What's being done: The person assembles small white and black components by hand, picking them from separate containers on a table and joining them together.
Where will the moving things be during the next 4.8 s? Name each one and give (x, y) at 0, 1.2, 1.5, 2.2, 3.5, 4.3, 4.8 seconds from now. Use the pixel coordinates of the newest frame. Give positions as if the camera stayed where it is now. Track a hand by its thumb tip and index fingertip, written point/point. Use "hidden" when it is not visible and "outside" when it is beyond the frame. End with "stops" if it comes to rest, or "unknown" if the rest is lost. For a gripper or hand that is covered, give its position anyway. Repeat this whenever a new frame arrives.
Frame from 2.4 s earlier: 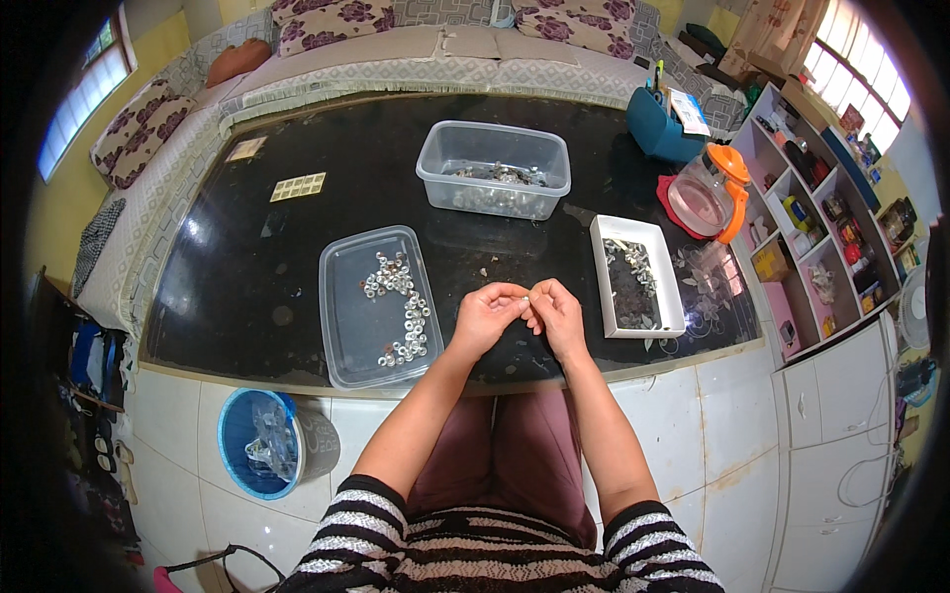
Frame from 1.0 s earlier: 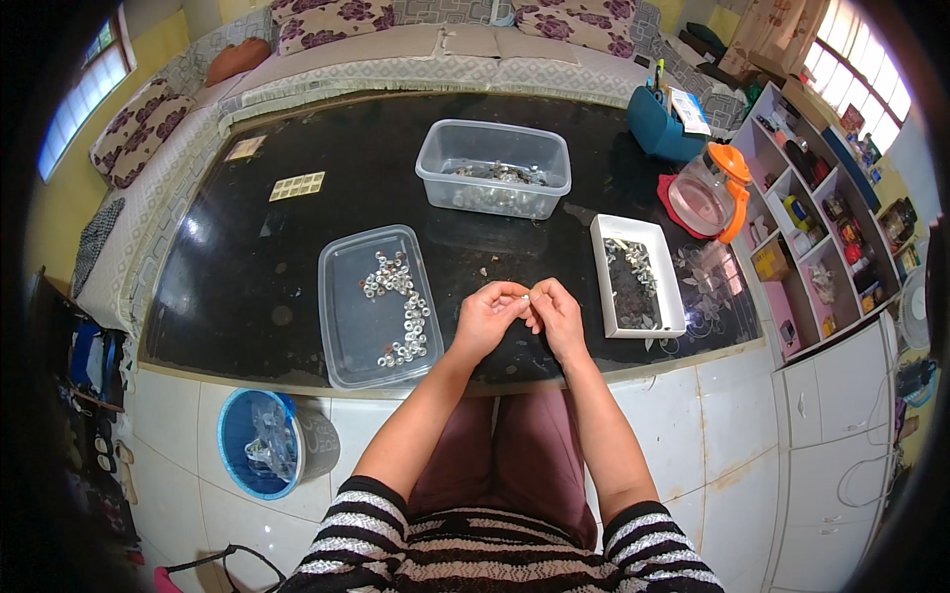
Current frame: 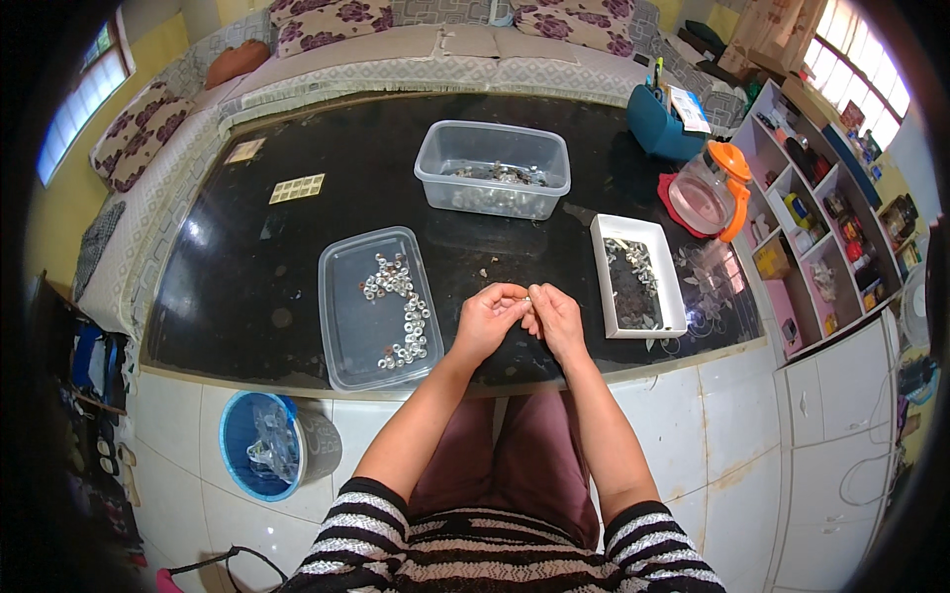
small white and black assembled component: (527, 299) (516, 298) (519, 303) (482, 169) hidden hidden hidden
small black and white pin component: hidden hidden hidden hidden (619, 254) (513, 311) (512, 311)
left hand: (527, 303)/(528, 297) (517, 301)/(518, 293) (516, 307)/(515, 298) (482, 171)/(479, 163) (491, 308)/(492, 299) (379, 298)/(374, 288) (378, 295)/(374, 288)
right hand: (533, 287)/(530, 312) (525, 293)/(522, 309) (539, 311)/(540, 319) (558, 335)/(563, 336) (622, 267)/(620, 261) (513, 317)/(516, 310) (514, 317)/(517, 308)

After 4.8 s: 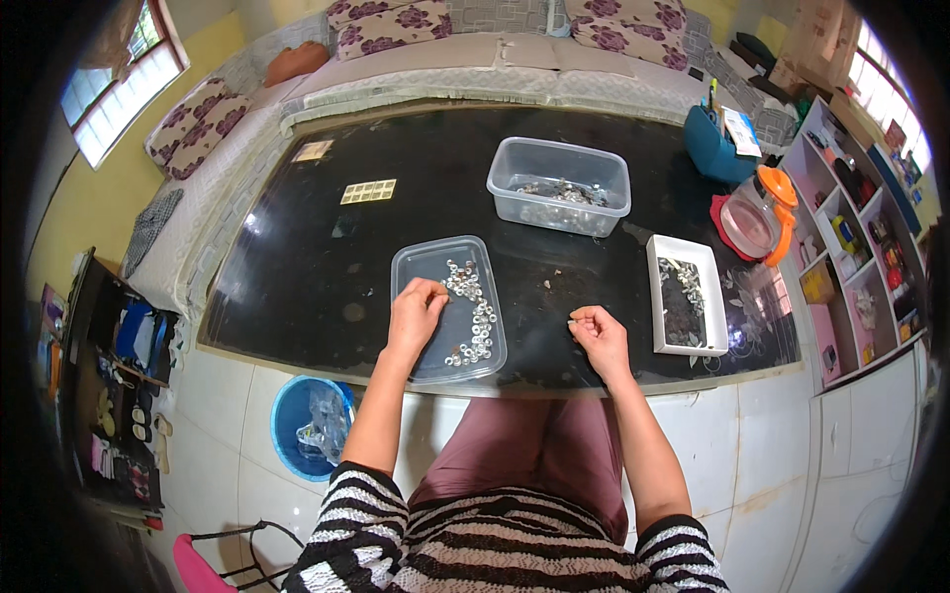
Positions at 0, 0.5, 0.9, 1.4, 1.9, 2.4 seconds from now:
small black and white pin component: (570, 320) (569, 305) (564, 304) stops
small white ring component: (447, 292) (553, 300) stops
left hand: (446, 297)/(443, 291) (550, 301)/(555, 290) stops
right hand: (571, 326)/(574, 318) (570, 311)/(572, 301) (563, 308)/(565, 300) (564, 308)/(565, 301) (565, 303)/(562, 310) (565, 302)/(560, 315)

